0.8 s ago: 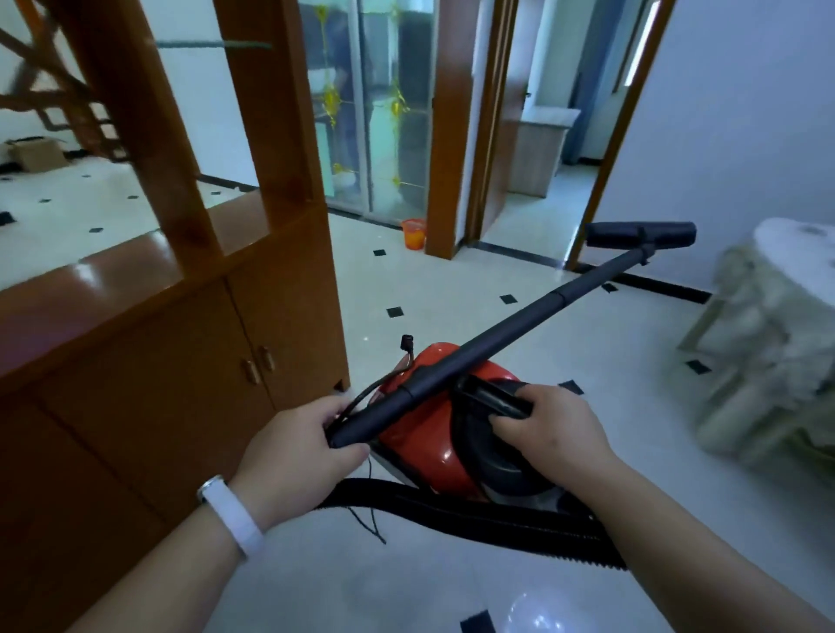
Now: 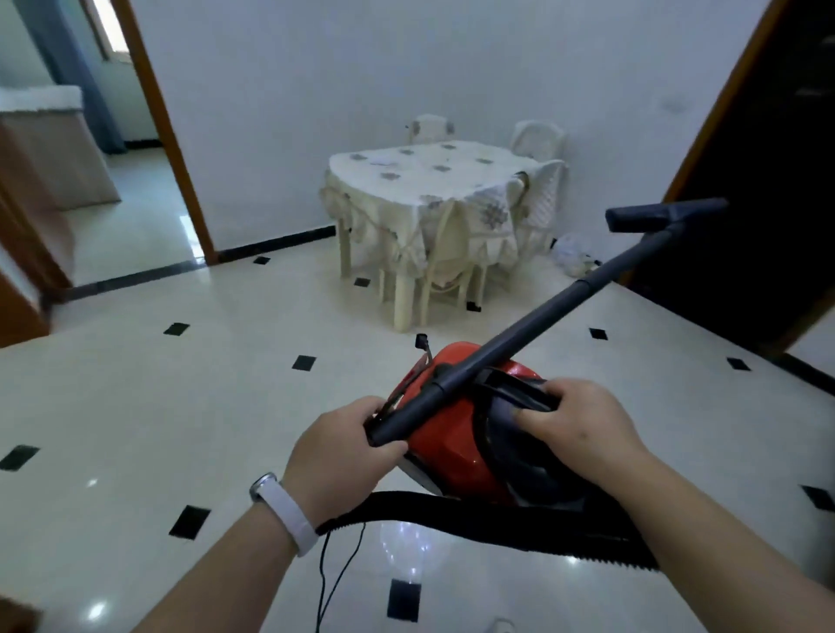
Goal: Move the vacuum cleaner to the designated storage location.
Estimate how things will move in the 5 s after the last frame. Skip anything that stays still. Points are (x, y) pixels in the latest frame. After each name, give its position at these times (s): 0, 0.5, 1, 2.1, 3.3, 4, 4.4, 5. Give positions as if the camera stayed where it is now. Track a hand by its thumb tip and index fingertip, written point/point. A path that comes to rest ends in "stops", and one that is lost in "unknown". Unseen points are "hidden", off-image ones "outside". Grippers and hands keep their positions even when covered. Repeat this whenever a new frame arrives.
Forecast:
red and black vacuum cleaner with hose: (480, 431) (613, 372) (696, 299) (683, 235) (760, 193) (828, 199) outside outside
left hand: (402, 445)/(392, 425) (550, 364)/(545, 348) (633, 285)/(631, 275) (649, 219)/(650, 216) (733, 180)/(732, 180) (813, 173)/(820, 174) outside outside
right hand: (509, 407)/(525, 414) (637, 358)/(654, 372) (720, 301)/(731, 306) (698, 238)/(703, 244) (774, 201)/(777, 202) (832, 213)/outside outside outside

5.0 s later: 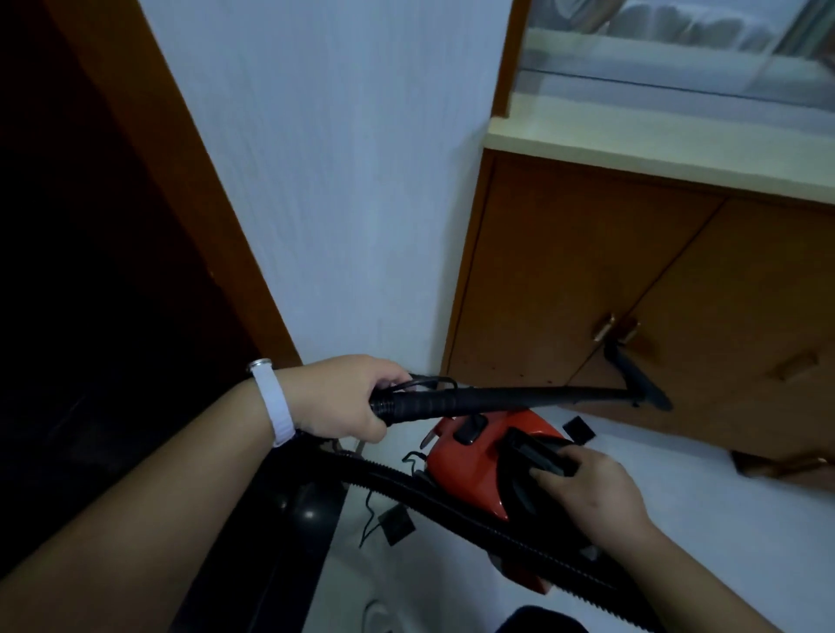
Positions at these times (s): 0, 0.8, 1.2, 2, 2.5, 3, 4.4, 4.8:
red and black vacuum cleaner with hose: (496, 476) (503, 381) (461, 379) (442, 398) (438, 401) (437, 401) (425, 384) (419, 382)
left hand: (380, 432)/(416, 404) (443, 314)/(464, 308) (428, 314)/(442, 311) (422, 313)/(417, 309) (417, 342)/(406, 320) (411, 342)/(410, 326) (395, 248)/(376, 222) (395, 273)/(384, 244)
right hand: (530, 469)/(543, 470) (517, 402)/(524, 405) (479, 394)/(481, 396) (451, 406)/(450, 402) (442, 408)/(443, 406) (444, 403)/(446, 396) (417, 296)/(418, 293) (419, 295)/(423, 293)

